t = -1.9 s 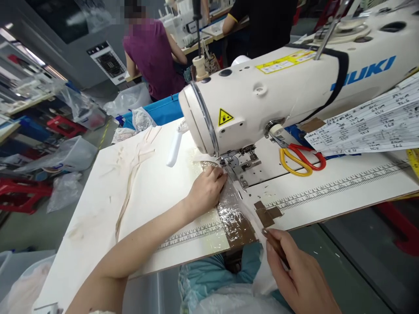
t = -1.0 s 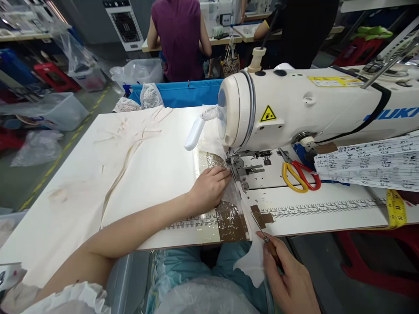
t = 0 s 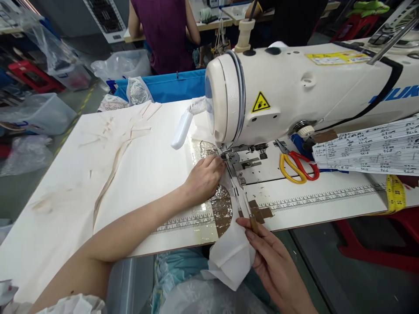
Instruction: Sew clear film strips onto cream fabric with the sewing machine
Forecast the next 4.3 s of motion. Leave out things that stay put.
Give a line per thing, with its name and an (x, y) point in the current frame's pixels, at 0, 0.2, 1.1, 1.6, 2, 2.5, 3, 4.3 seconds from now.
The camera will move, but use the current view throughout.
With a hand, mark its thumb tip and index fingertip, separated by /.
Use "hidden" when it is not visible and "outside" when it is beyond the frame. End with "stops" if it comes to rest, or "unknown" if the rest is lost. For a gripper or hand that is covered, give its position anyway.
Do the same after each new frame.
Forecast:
wooden-handled awl: (253, 222) (271, 220) (256, 204) (249, 194) (246, 194) (236, 198) (239, 190) (235, 176)
sheer cream fabric piece: (233, 235) (243, 227) (235, 213) (232, 206) (229, 204) (223, 202) (224, 193) (222, 188)
left hand: (218, 172)/(224, 166) (219, 175)/(226, 170) (218, 174)/(227, 173) (218, 177)/(226, 172) (218, 175)/(223, 167) (226, 174)/(223, 171) (217, 162)/(220, 166) (221, 160)/(219, 165)
right hand: (250, 226)/(236, 220) (259, 226)/(251, 215) (250, 206)/(242, 199) (245, 196)/(237, 190) (242, 195)/(236, 189) (226, 202)/(221, 190) (241, 196)/(241, 183) (239, 188)/(235, 177)

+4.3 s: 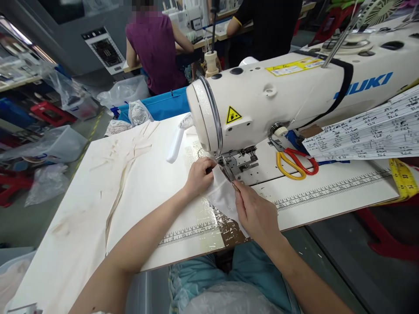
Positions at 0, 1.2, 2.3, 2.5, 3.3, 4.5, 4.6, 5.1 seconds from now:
wooden-handled awl: (232, 181) (233, 183) (247, 209) (246, 206) (237, 199) (266, 206) stops
sheer cream fabric piece: (223, 194) (222, 195) (233, 214) (234, 212) (227, 198) (212, 180) (211, 178) (208, 173)
left hand: (218, 166)/(217, 171) (213, 173)/(222, 174) (223, 189)/(227, 173) (224, 191)/(227, 174) (225, 193)/(229, 177) (228, 194)/(228, 179) (228, 196)/(228, 180) (229, 199)/(229, 181)
right hand: (238, 192)/(233, 181) (238, 193)/(236, 182) (257, 217)/(248, 211) (255, 211)/(247, 206) (244, 203)/(237, 199) (262, 210)/(257, 206) stops

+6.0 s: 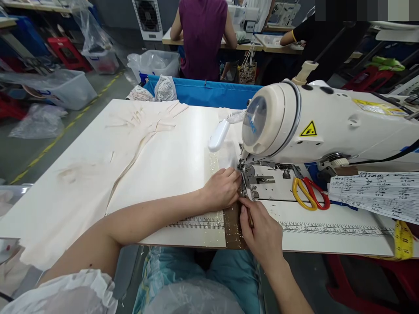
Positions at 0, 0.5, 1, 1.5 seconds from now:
wooden-handled awl: (247, 208) (247, 194) (248, 204) (237, 205)
sheer cream fabric piece: (228, 162) (228, 159) (230, 150) (227, 153)
left hand: (238, 191)/(239, 178) (236, 188)/(239, 176) (232, 181)/(238, 173) (123, 192)/(130, 185)
right hand: (245, 208)/(239, 201) (242, 202)/(239, 195) (238, 215)/(234, 202) (236, 216)/(240, 197)

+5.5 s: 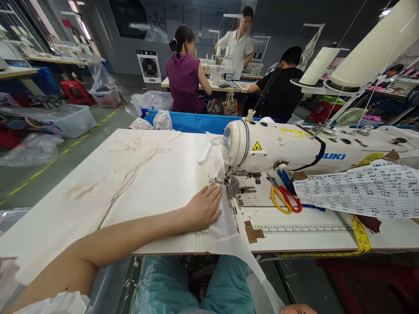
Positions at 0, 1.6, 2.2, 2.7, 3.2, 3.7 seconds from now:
wooden-handled awl: hidden hidden hidden hidden (262, 244) (247, 245)
sheer cream fabric piece: (229, 235) (233, 223) (237, 218) (238, 213) (240, 221) (232, 232)
left hand: (221, 211)/(222, 194) (230, 203)/(229, 190) (230, 205)/(230, 193) (230, 206)/(230, 194) (229, 204)/(229, 192) (223, 198)/(225, 190)

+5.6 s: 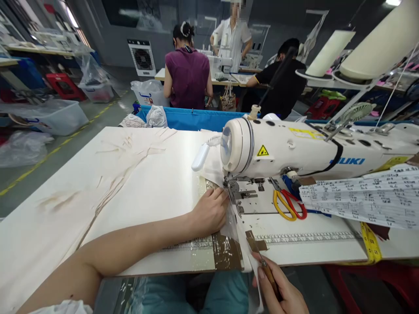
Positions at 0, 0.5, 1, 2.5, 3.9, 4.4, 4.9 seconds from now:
wooden-handled awl: (266, 267) (258, 263) (249, 258) (235, 201) (274, 284) (271, 279) (252, 268)
sheer cream fabric piece: (241, 240) (240, 231) (233, 235) (226, 219) (250, 256) (248, 256) (237, 263)
left hand: (227, 213)/(229, 202) (222, 199)/(225, 196) (220, 193)/(223, 193) (227, 189)/(222, 191) (225, 200)/(227, 198) (222, 207)/(229, 200) (219, 203)/(227, 195)

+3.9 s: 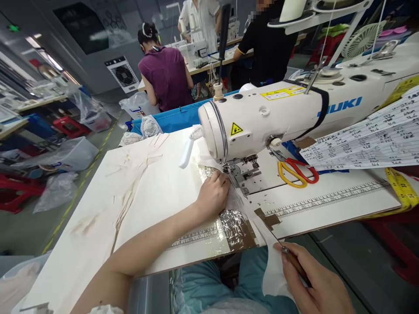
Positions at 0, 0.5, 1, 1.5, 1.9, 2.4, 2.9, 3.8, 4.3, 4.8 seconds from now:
wooden-handled awl: (289, 256) (289, 252) (267, 245) (272, 232) (264, 221) (262, 216) (263, 216) (262, 224) stops
sheer cream fabric piece: (262, 234) (262, 235) (251, 243) (250, 233) (246, 229) (245, 226) (246, 228) (246, 231) stops
left hand: (228, 187)/(230, 184) (225, 194)/(232, 185) (222, 192)/(230, 181) (222, 187)/(229, 181) (220, 185)/(228, 181) (219, 189)/(230, 183) stops
right hand: (282, 260)/(273, 249) (284, 258)/(274, 245) (264, 250)/(253, 244) (262, 235)/(257, 225) (258, 224)/(252, 215) (254, 219)/(250, 214) (254, 219)/(249, 214) (248, 228)/(248, 217) stops

